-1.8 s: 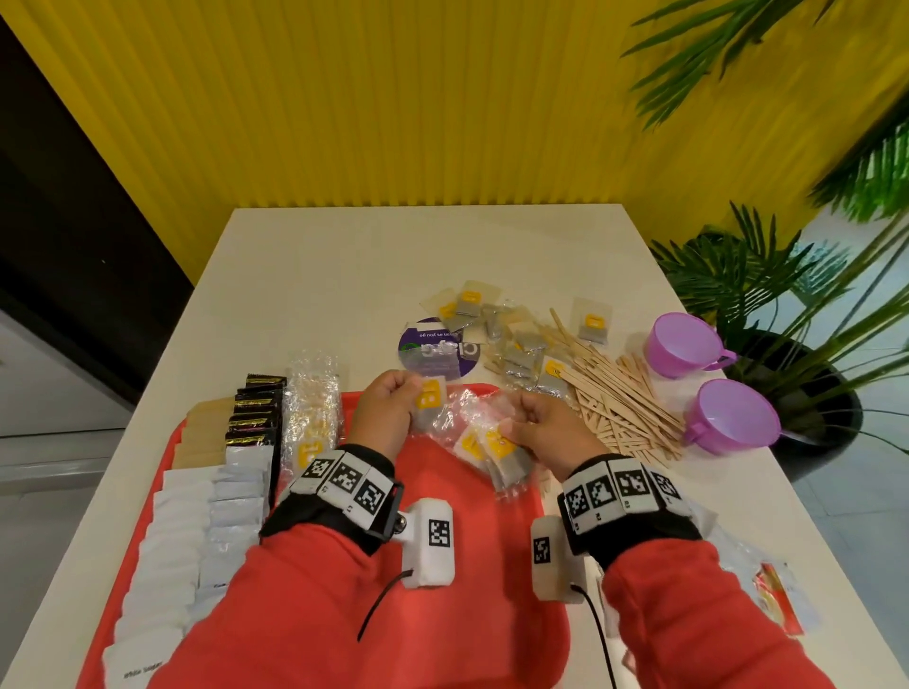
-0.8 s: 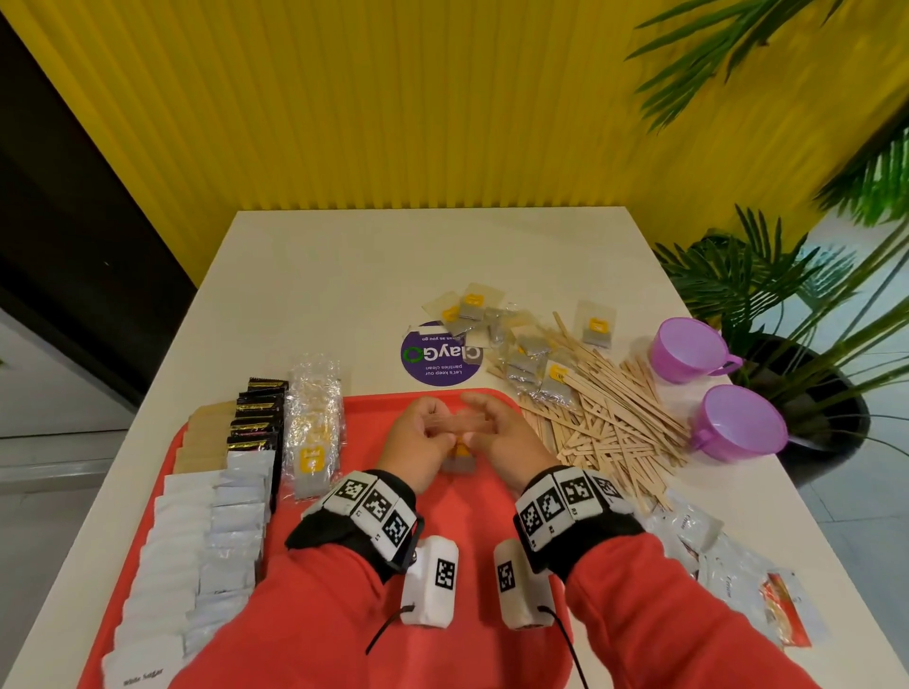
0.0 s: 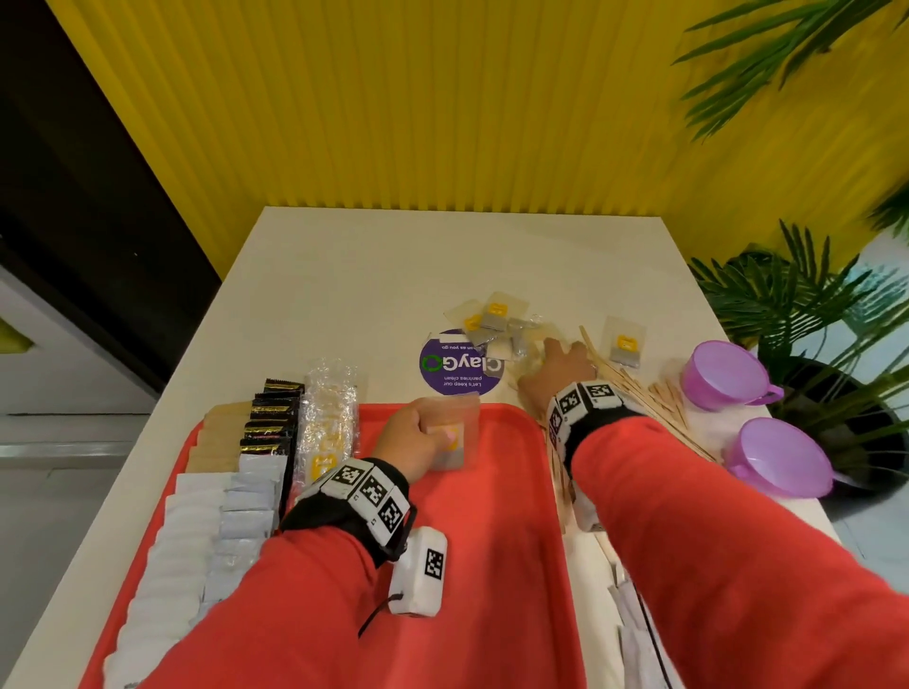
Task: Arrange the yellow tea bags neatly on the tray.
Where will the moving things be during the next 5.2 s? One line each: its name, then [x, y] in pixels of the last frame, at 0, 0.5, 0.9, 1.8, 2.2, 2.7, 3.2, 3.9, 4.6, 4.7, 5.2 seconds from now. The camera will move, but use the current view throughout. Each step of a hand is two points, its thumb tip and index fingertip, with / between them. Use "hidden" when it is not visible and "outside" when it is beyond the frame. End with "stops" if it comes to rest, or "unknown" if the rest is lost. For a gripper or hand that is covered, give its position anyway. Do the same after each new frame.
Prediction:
stack of yellow tea bags: [449, 433] [446, 428] [444, 423] [374, 466] [330, 453] [384, 452] [362, 455] [375, 451] [368, 454] [386, 458] [387, 481]
small bunch of yellow tea bags: hidden hidden [562, 333] [424, 432] [404, 438] [450, 435] [454, 430] [448, 421] [453, 463] [435, 487] [415, 514]
left hand: [449, 433]/[452, 405] [441, 427]/[445, 402] [450, 415]/[443, 404] [405, 469]/[425, 461] [382, 521]/[409, 479] [415, 508]/[407, 417] [401, 440]/[409, 437] [419, 452]/[429, 443] [406, 469]/[411, 463] [409, 476]/[411, 472] [396, 497]/[409, 480]
right hand: [529, 380]/[547, 349] [535, 374]/[544, 363] [569, 356]/[568, 359] [419, 458]/[412, 446] [392, 453]/[390, 447] [436, 457]/[439, 443] [441, 436]/[450, 421] [434, 451]/[441, 429] [444, 470]/[432, 447] [421, 499]/[415, 472] [408, 528]/[409, 510]

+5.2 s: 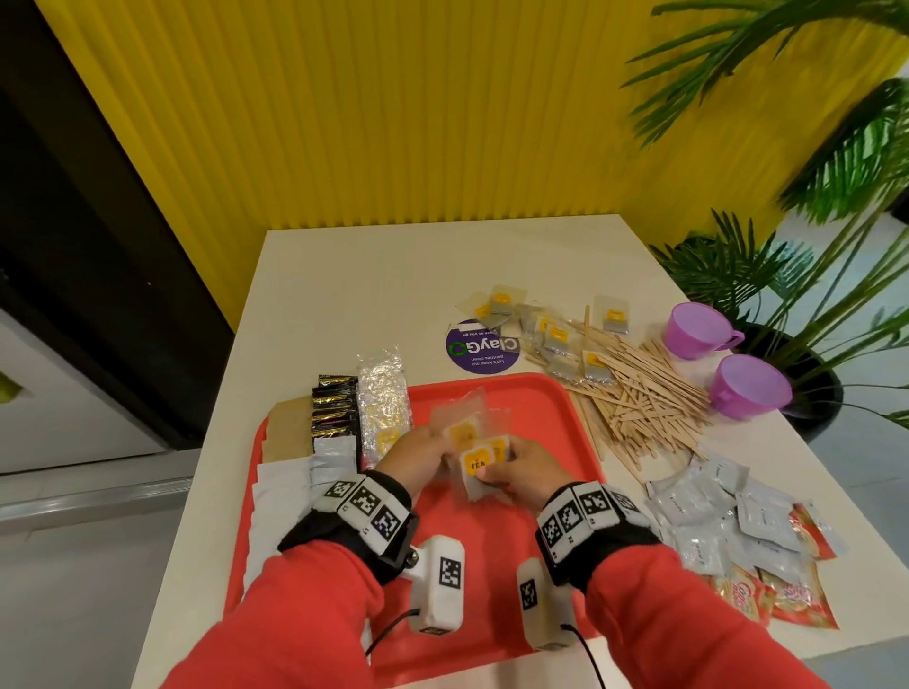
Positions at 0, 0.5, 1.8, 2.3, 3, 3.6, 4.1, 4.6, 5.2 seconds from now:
stack of yellow tea bags: [462, 432] [443, 451] [392, 512] [391, 522] [393, 535] stops
small bunch of yellow tea bags: [481, 462] [461, 486] hidden hidden hidden hidden hidden hidden hidden
row of overlapping yellow tea bags: [384, 406] [384, 406] [384, 430] [385, 434] [385, 452] [382, 467] stops
left hand: [468, 447]/[473, 434] [447, 482]/[435, 427] [360, 424]/[368, 417] [367, 438]/[372, 425] [373, 444]/[379, 428] [345, 392]/[365, 408] [334, 389]/[350, 394] [335, 380]/[357, 375] [345, 377]/[365, 367]
right hand: [476, 476]/[478, 458] [461, 492]/[459, 437] [392, 508]/[418, 459] [389, 535]/[412, 482] [401, 466]/[410, 476] [424, 437]/[403, 448] [417, 412]/[411, 433] [403, 387]/[404, 418] [402, 386]/[403, 415]

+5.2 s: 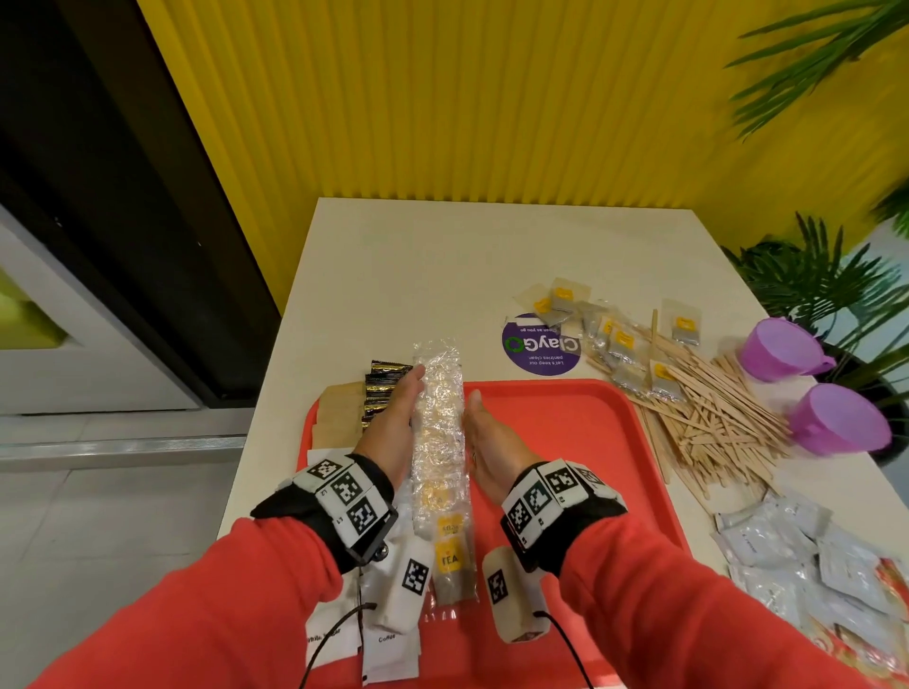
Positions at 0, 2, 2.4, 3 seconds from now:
row of overlapping yellow tea bags: [442, 462] [424, 374] stops
right hand: [465, 385]/[454, 409] [659, 368]/[636, 352] [648, 367]/[627, 358] [637, 336]/[641, 346]

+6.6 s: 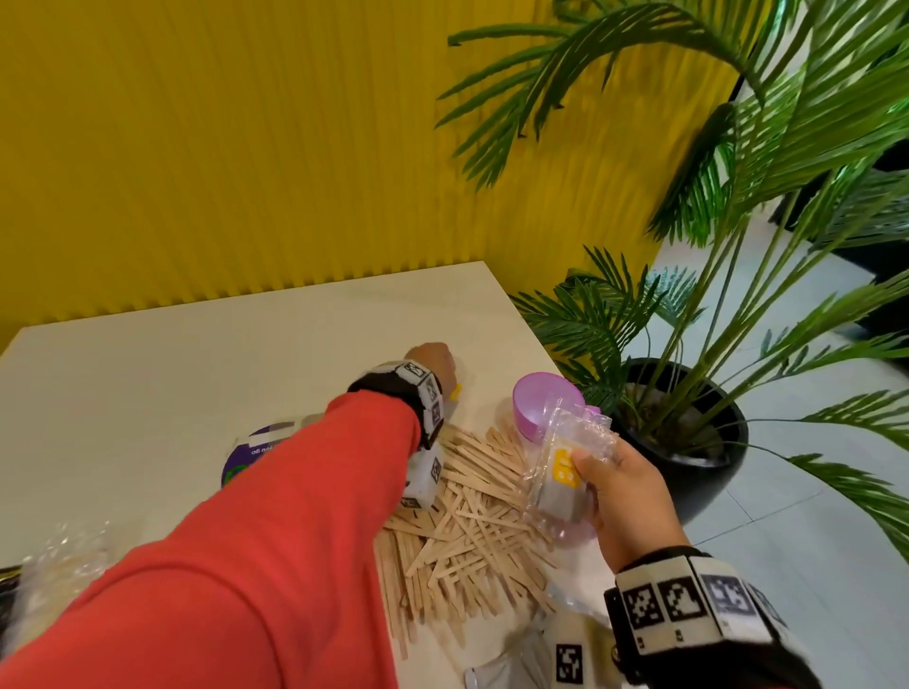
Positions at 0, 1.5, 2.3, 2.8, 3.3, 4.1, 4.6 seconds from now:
thick bunch of yellow tea bags: [565, 472] [473, 505] [401, 484] [423, 511] [484, 513] [441, 513] [471, 525]
yellow tea bag in clear wrapper: [453, 395] [366, 416] hidden hidden hidden hidden hidden
left hand: [443, 375]/[452, 372] [359, 436]/[342, 433] [361, 468]/[371, 442] [376, 489]/[394, 470] [390, 495]/[375, 484] [414, 494]/[402, 527] [354, 448]/[318, 425]
right hand: [565, 455]/[557, 437] [477, 494]/[469, 469] [410, 466]/[406, 453] [434, 488]/[438, 485] [494, 492]/[496, 468] [451, 486]/[447, 471] [475, 501]/[477, 478]

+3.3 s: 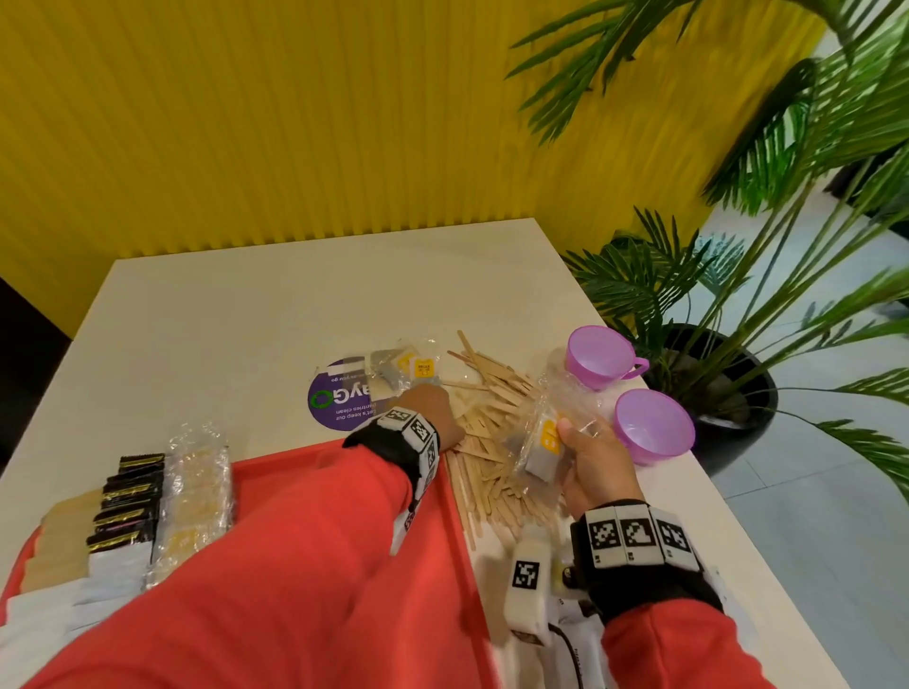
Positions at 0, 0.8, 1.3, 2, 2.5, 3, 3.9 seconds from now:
thick bunch of yellow tea bags: [545, 440] [512, 435] [531, 450] [513, 449] [523, 452] [524, 451] [534, 449]
yellow tea bag in clear wrapper: [420, 368] [420, 368] [420, 368] [420, 368] [406, 361] [411, 344] [388, 357]
left hand: [458, 422]/[443, 413] [490, 418]/[485, 441] [423, 382]/[389, 360] [466, 434]/[467, 427] [401, 378]/[391, 358] [410, 356]/[398, 374] [390, 391]/[386, 383]
right hand: [556, 422]/[557, 404] [519, 415]/[513, 403] [537, 429]/[537, 413] [518, 425]/[523, 432] [533, 432]/[524, 417] [534, 433]/[523, 430] [543, 425]/[535, 414]

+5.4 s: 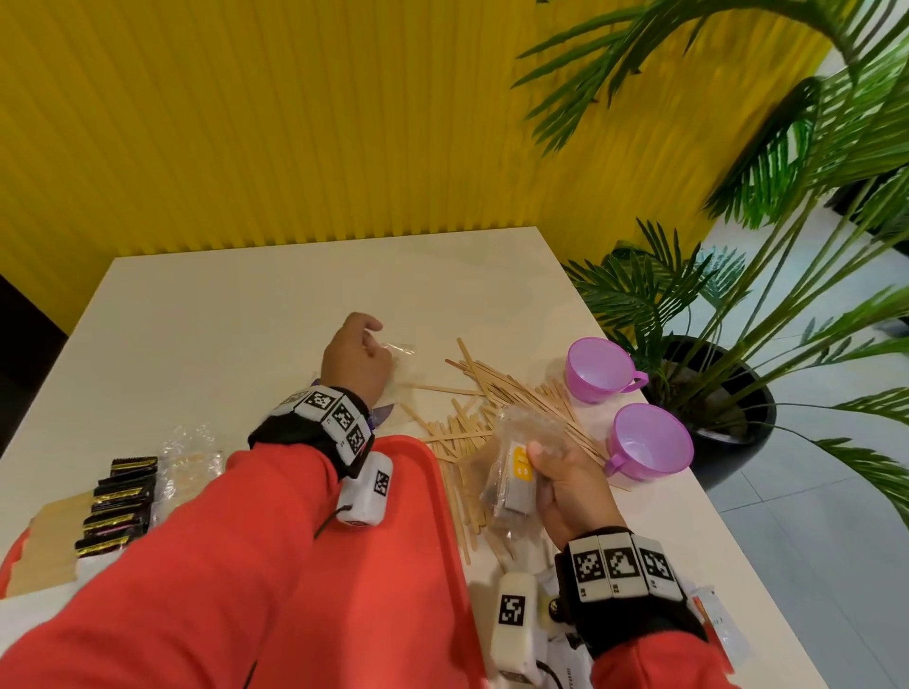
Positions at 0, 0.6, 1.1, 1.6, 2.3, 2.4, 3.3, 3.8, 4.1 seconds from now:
row of overlapping yellow tea bags: [187, 472] [187, 472] [187, 472] [187, 472] [187, 472] [187, 472] [187, 472] [171, 602] [171, 571]
thick bunch of yellow tea bags: [518, 472] [526, 468] [519, 472] [521, 480] [421, 526] [393, 540] [282, 588] [272, 677] outside
yellow tea bag in clear wrapper: hidden hidden hidden [364, 385] [305, 530] [275, 540] hidden hidden hidden
left hand: [373, 347]/[381, 330] [430, 370]/[432, 376] unknown
right hand: [527, 445]/[517, 419] [534, 444]/[528, 428] [530, 453]/[524, 430] [532, 460]/[529, 436] [426, 494]/[413, 477] [395, 507]/[384, 489] [276, 548]/[276, 538] [294, 630]/[286, 630] [260, 680]/[226, 673]

